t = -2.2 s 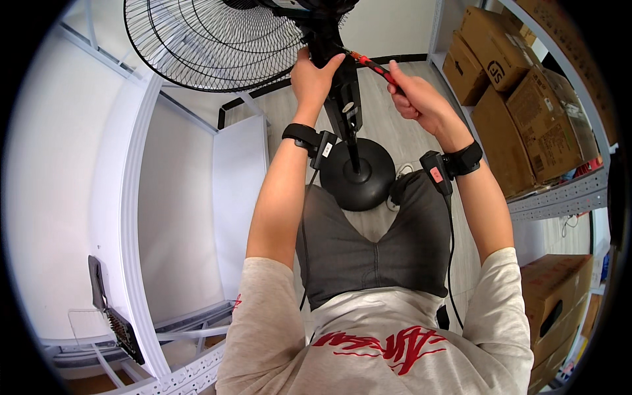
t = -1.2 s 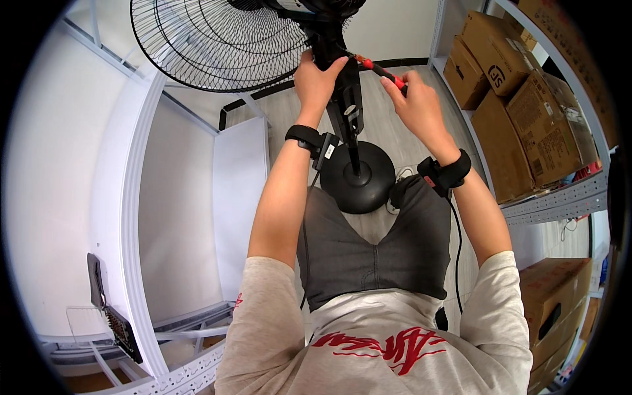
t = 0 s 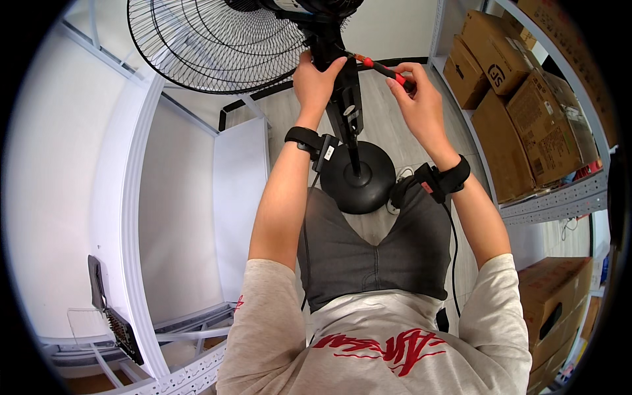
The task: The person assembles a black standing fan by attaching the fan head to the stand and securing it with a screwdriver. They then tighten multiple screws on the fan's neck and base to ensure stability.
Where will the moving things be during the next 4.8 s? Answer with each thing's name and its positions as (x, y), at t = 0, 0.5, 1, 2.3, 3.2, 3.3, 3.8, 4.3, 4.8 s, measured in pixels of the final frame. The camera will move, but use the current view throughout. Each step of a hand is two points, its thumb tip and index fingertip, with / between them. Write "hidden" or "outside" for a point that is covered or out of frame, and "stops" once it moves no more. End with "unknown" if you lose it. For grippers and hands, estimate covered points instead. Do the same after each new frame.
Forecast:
right hand: (391, 80)/(400, 72) (399, 69)/(403, 69) (394, 78)/(403, 81) (392, 78)/(399, 93) (389, 86)/(401, 87) (388, 88)/(399, 92) (389, 79)/(400, 96) (386, 87)/(399, 93) (393, 89)/(404, 84)

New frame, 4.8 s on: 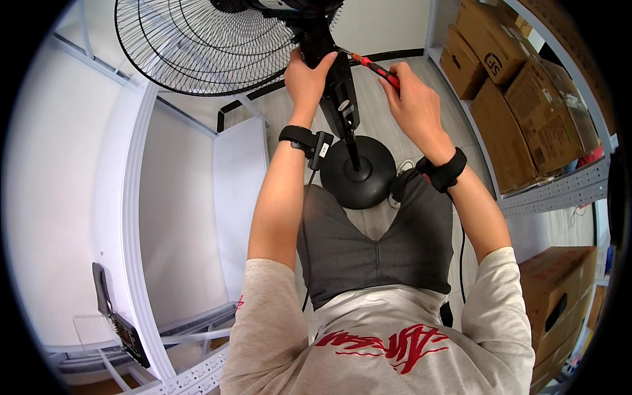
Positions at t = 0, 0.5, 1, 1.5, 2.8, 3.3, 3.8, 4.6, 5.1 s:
red and black screwdriver: (375, 68) (372, 87) (358, 126) (365, 113) (354, 111) stops
left hand: (335, 55)/(309, 52) (327, 79)/(297, 57) (325, 121)/(326, 115) (317, 121)/(325, 120) (333, 97)/(324, 85) (338, 94)/(326, 84) stops
right hand: (385, 81)/(396, 76) (386, 101)/(397, 96) (369, 133)/(378, 127) (373, 123)/(384, 120) (357, 120)/(369, 119) (372, 118)/(364, 137) (362, 125)/(381, 131) (363, 116)/(370, 137) (360, 127)/(380, 131)

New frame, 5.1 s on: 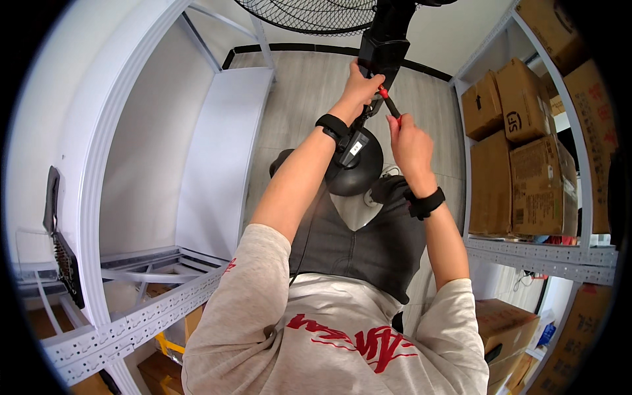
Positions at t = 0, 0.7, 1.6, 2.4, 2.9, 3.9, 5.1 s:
red and black screwdriver: (389, 102) (390, 103) (391, 105) (392, 105) (391, 104) (393, 112) (417, 102)
right hand: (387, 118)/(403, 130) (390, 116)/(398, 130) (398, 112)/(393, 134) (404, 113)/(392, 135) (397, 112)/(393, 128) (393, 127)/(401, 136) (418, 114)/(424, 124)

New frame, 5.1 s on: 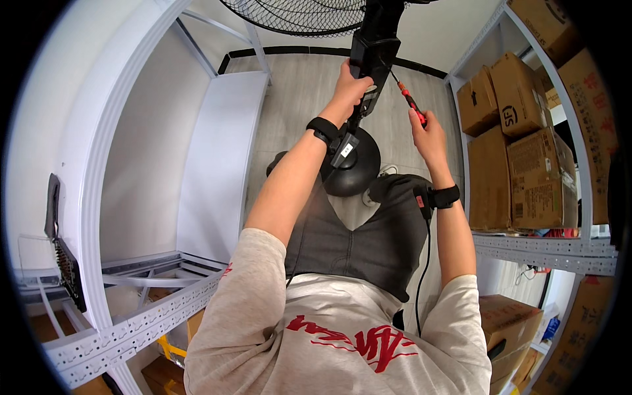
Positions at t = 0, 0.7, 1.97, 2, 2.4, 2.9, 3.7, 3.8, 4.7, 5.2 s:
right hand: (411, 112)/(417, 121) (415, 103)/(420, 112) (410, 105)/(419, 108) (411, 105)/(419, 106) (422, 98)/(406, 110) (419, 104)/(416, 119) (409, 109)/(420, 118) (408, 111)/(421, 120) (420, 103)/(411, 124) (408, 112)/(417, 124)

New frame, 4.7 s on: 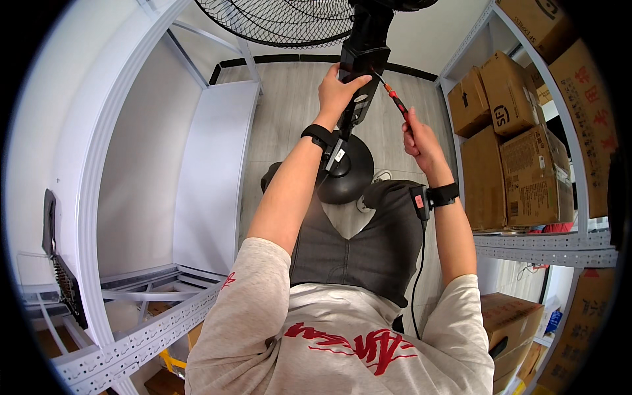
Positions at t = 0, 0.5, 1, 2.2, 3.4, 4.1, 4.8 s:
right hand: (411, 110)/(403, 131) (400, 118)/(409, 130) (407, 113)/(410, 126) (404, 113)/(404, 124) (403, 114)/(411, 111) (406, 112)/(408, 110) (416, 113)/(410, 107)

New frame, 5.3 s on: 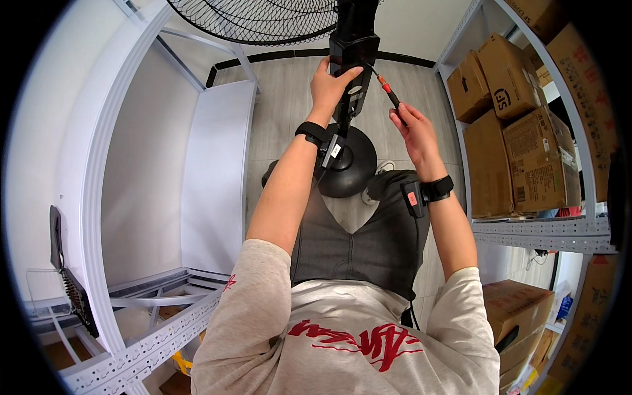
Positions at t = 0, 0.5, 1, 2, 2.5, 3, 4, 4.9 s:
red and black screwdriver: (392, 96) (393, 91) (394, 91) (400, 98) (384, 122) (367, 140) (369, 131) (362, 127)
left hand: (359, 71)/(340, 62) (358, 70)/(341, 62) (358, 71)/(341, 62) (358, 71)/(340, 61) (327, 91)/(326, 100) (326, 117)/(333, 124) (337, 117)/(334, 104) (343, 111)/(348, 119)
right hand: (402, 104)/(397, 102) (403, 101)/(401, 95) (401, 106)/(401, 96) (405, 108)/(404, 103) (389, 131)/(387, 125) (373, 146)/(372, 140) (375, 140)/(375, 134) (365, 137)/(370, 130)

